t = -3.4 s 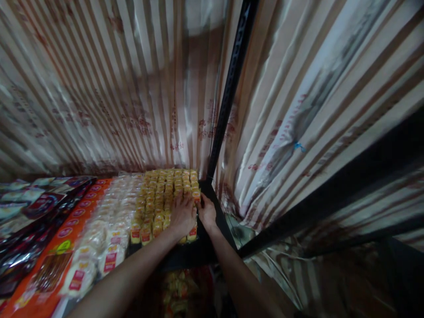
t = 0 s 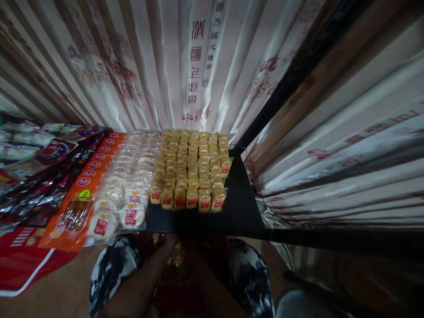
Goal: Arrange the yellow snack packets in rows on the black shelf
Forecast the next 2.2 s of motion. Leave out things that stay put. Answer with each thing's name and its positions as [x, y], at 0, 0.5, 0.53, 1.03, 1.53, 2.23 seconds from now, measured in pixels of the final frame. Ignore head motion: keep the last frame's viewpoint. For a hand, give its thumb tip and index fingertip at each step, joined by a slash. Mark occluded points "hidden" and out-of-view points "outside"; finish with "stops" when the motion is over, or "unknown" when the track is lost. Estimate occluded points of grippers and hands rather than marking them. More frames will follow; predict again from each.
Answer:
yellow snack packet with red label: hidden hidden hidden [191, 251] [211, 249] [237, 201]

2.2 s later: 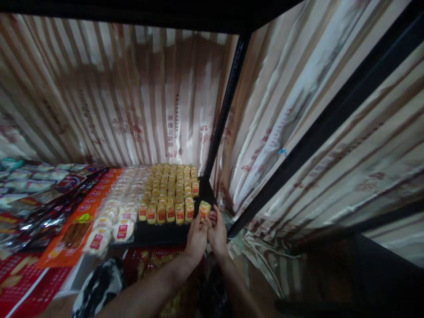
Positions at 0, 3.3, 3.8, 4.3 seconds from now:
yellow snack packet with red label: [204, 211] [195, 193] stops
right hand: [207, 217]/[212, 206] [162, 299]/[159, 296] [159, 295]/[153, 292] [180, 263]/[179, 258]

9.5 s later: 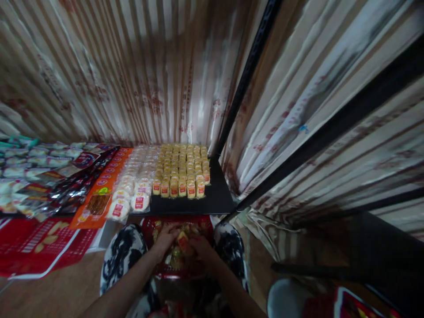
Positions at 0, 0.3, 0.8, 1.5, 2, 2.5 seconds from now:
yellow snack packet with red label: [182, 239] [193, 231] [210, 220] [214, 186] [209, 184] [209, 182]
left hand: [182, 231]/[182, 227] [184, 228]/[185, 226] [201, 223]/[201, 220] [209, 207]/[210, 201] [211, 202]/[212, 196] [213, 196]/[210, 189]
right hand: [185, 239]/[182, 239] [201, 232]/[199, 226] [212, 222]/[214, 218] [216, 188]/[216, 181] [211, 186]/[212, 178] [209, 185]/[211, 182]

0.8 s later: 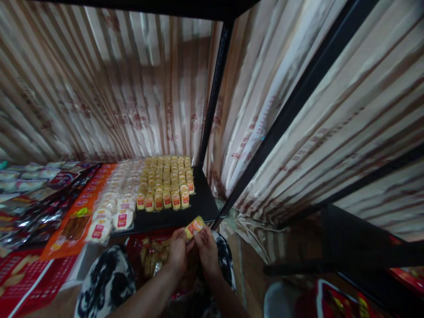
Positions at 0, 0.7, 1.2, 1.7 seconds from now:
yellow snack packet with red label: [194, 228] [198, 194] [193, 193] [193, 190]
left hand: [186, 232]/[185, 229] [194, 215]/[194, 209] [195, 210]/[196, 204] [196, 203]/[195, 198]
right hand: [196, 230]/[198, 226] [200, 196]/[200, 189] [195, 194]/[196, 186] [194, 193]/[195, 190]

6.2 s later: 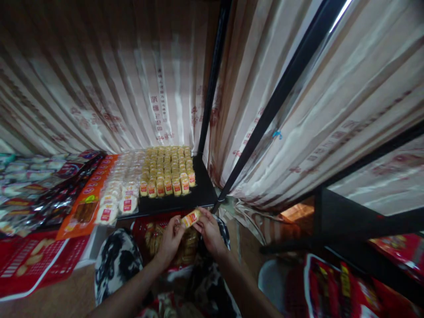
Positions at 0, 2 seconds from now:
yellow snack packet with red label: [190, 218] [193, 189]
left hand: [183, 223]/[181, 218] [238, 263]/[243, 243]
right hand: [199, 214]/[200, 210] [194, 189]/[194, 186]

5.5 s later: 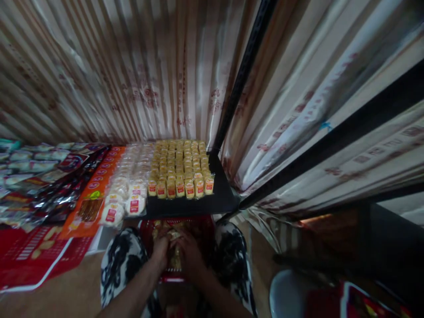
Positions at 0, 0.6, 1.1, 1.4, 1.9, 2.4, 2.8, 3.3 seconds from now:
yellow snack packet with red label: [174, 235] [193, 228] [206, 228] [204, 218] [205, 212] [213, 160] [215, 147] [211, 148]
left hand: [172, 236]/[169, 229] [189, 240]/[185, 217] [200, 233]/[192, 220] [195, 224]/[189, 209] [200, 209]/[206, 198] [209, 153]/[210, 152] [212, 152]/[212, 155] [211, 159]/[213, 155]
right hand: [179, 246]/[173, 240] [203, 224]/[201, 222] [217, 226]/[215, 213] [215, 220]/[213, 208] [209, 214]/[202, 201] [215, 162]/[214, 157] [217, 147]/[218, 146] [212, 149]/[213, 147]

